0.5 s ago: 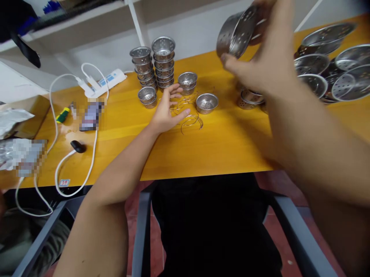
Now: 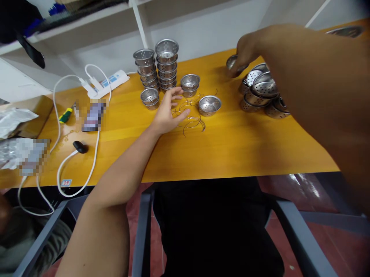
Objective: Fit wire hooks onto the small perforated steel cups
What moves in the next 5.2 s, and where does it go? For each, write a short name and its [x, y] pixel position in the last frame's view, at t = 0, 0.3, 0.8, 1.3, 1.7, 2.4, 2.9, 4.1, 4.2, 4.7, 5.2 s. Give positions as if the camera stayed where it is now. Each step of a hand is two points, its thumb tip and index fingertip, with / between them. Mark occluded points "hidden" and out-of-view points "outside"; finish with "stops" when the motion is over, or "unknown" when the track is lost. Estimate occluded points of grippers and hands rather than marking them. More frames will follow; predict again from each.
small perforated steel cup: [234, 64] [235, 69] [237, 77] stops
small perforated steel cup: [209, 105] [209, 105] [207, 104] [181, 102] [174, 99] [174, 99] [174, 99] [175, 100] [175, 100] [184, 106] [185, 107]
curved wire hook: hidden hidden hidden hidden hidden [191, 108] [195, 97] [197, 94] [197, 94] [192, 96] [190, 97]
left hand: [187, 114]/[180, 89] [187, 112]/[182, 92] [187, 115]/[181, 93] [188, 115]/[180, 89] [182, 109]/[172, 86] [182, 110]/[171, 88] [182, 112]/[171, 86] [185, 111]/[174, 86] [185, 112]/[175, 87] [193, 127]/[184, 95] [194, 126]/[184, 97]

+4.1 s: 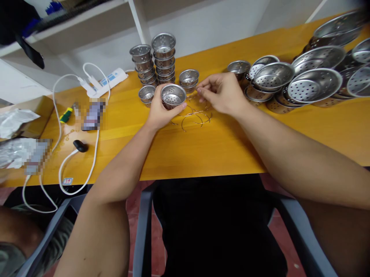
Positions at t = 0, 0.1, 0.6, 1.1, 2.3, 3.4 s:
small perforated steel cup: [173, 96] [173, 96] [182, 103] [183, 103] [181, 104] [178, 99]
curved wire hook: [196, 90] [196, 89] [190, 92] [189, 93] [190, 97] hidden
left hand: [184, 108]/[172, 82] [184, 108]/[173, 83] [192, 124]/[183, 91] [193, 123]/[183, 93] [192, 116]/[185, 95] [186, 112]/[177, 88]
right hand: [188, 90]/[194, 92] [188, 90]/[194, 92] [180, 95]/[185, 96] [180, 93]/[185, 96] [186, 106]/[192, 103] [178, 113]/[178, 103]

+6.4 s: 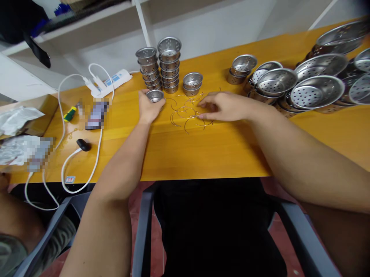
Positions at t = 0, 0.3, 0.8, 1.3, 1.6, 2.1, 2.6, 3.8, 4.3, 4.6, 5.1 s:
small perforated steel cup: [154, 96] [153, 96] [152, 94] [156, 96] [157, 96] [157, 95] [157, 96] [174, 93] [175, 96] [183, 98] [189, 101]
curved wire hook: hidden hidden hidden hidden hidden hidden [193, 108] [203, 82] [199, 86] [195, 91] [195, 91]
left hand: [161, 101]/[149, 92] [161, 99]/[148, 91] [163, 95]/[150, 87] [166, 98]/[155, 90] [167, 97]/[155, 89] [166, 95]/[154, 89] [168, 95]/[155, 89] [185, 104]/[168, 80] [186, 108]/[169, 83] [190, 111]/[179, 86] [197, 118]/[185, 89]
right hand: [198, 117]/[195, 109] [201, 118]/[200, 119] [202, 116]/[200, 117] [207, 120]/[207, 121] [203, 117]/[203, 115] [199, 124]/[198, 94] [196, 109]/[192, 109] [200, 81]/[199, 83] [200, 88]/[196, 89] [189, 95]/[194, 95] [186, 97]/[195, 97]

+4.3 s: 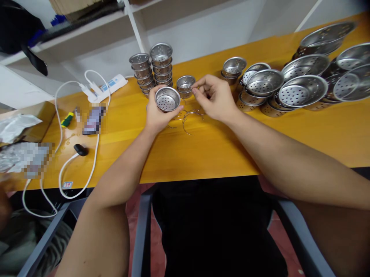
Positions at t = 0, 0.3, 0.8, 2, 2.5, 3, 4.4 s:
small perforated steel cup: [167, 100] [176, 102] [182, 104] [178, 105] [178, 105] [174, 101] [273, 45]
curved wire hook: [191, 89] [187, 94] [188, 94] [187, 99] [186, 99] hidden hidden
left hand: [180, 110]/[163, 87] [184, 113]/[172, 89] [192, 120]/[179, 92] [189, 116]/[183, 97] [188, 116]/[181, 96] [182, 111]/[170, 85] [185, 115]/[180, 94]
right hand: [191, 91]/[189, 92] [181, 98]/[187, 98] [179, 100]/[188, 100] [180, 110]/[188, 104] [179, 112]/[187, 105] [178, 116]/[180, 106] [255, 65]/[280, 31]

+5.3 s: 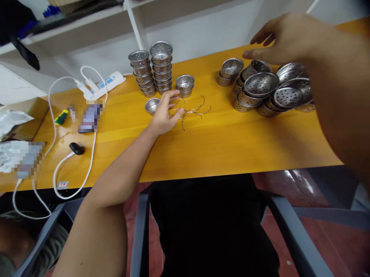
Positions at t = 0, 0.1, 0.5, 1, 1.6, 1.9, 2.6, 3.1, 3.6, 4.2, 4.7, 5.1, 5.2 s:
small perforated steel cup: [152, 106] [152, 106] [152, 106] [156, 104] [161, 98] [159, 97] [162, 96] [171, 101] [174, 102] [171, 103] [174, 105] stops
curved wire hook: hidden hidden hidden hidden [185, 112] [183, 111] [187, 90] [179, 93] [180, 92] [176, 96] [180, 96] stops
left hand: [182, 111]/[180, 93] [180, 112]/[182, 98] [177, 106]/[174, 90] [165, 109]/[148, 92] [174, 105]/[157, 88] [172, 103]/[155, 89] [170, 108]/[158, 86] [180, 115]/[169, 90] [184, 119]/[171, 89] [176, 109]/[174, 97] [183, 114]/[177, 97] stops
right hand: [240, 59]/[251, 46] [227, 59]/[229, 50] [189, 92]/[184, 84] [187, 92]/[185, 78] [188, 115]/[185, 115] [188, 115]/[187, 117] [180, 92]/[185, 91] [171, 96]/[177, 97] [173, 95]/[180, 97] [167, 98]/[175, 98] [172, 101]/[182, 100] stops

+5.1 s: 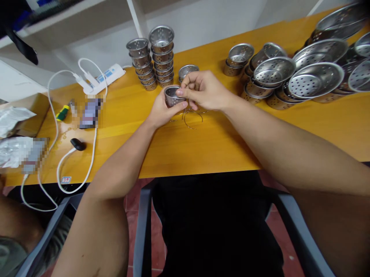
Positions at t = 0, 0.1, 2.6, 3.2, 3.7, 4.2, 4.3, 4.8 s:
small perforated steel cup: [175, 96] [175, 96] hidden [282, 42] stops
small perforated steel cup: [187, 72] [187, 72] [187, 72] [186, 73] [176, 89] [205, 71] [203, 71] [198, 77]
small perforated steel cup: [187, 85] [187, 85] [187, 85] [186, 85] [175, 100] [164, 91] [163, 90] [162, 88]
left hand: [184, 108]/[179, 90] [184, 108]/[179, 89] [181, 106]/[177, 86] [181, 104]/[174, 83] [186, 106]/[179, 85] [173, 94]/[161, 74] [174, 96]/[160, 74] [171, 90]/[162, 85]

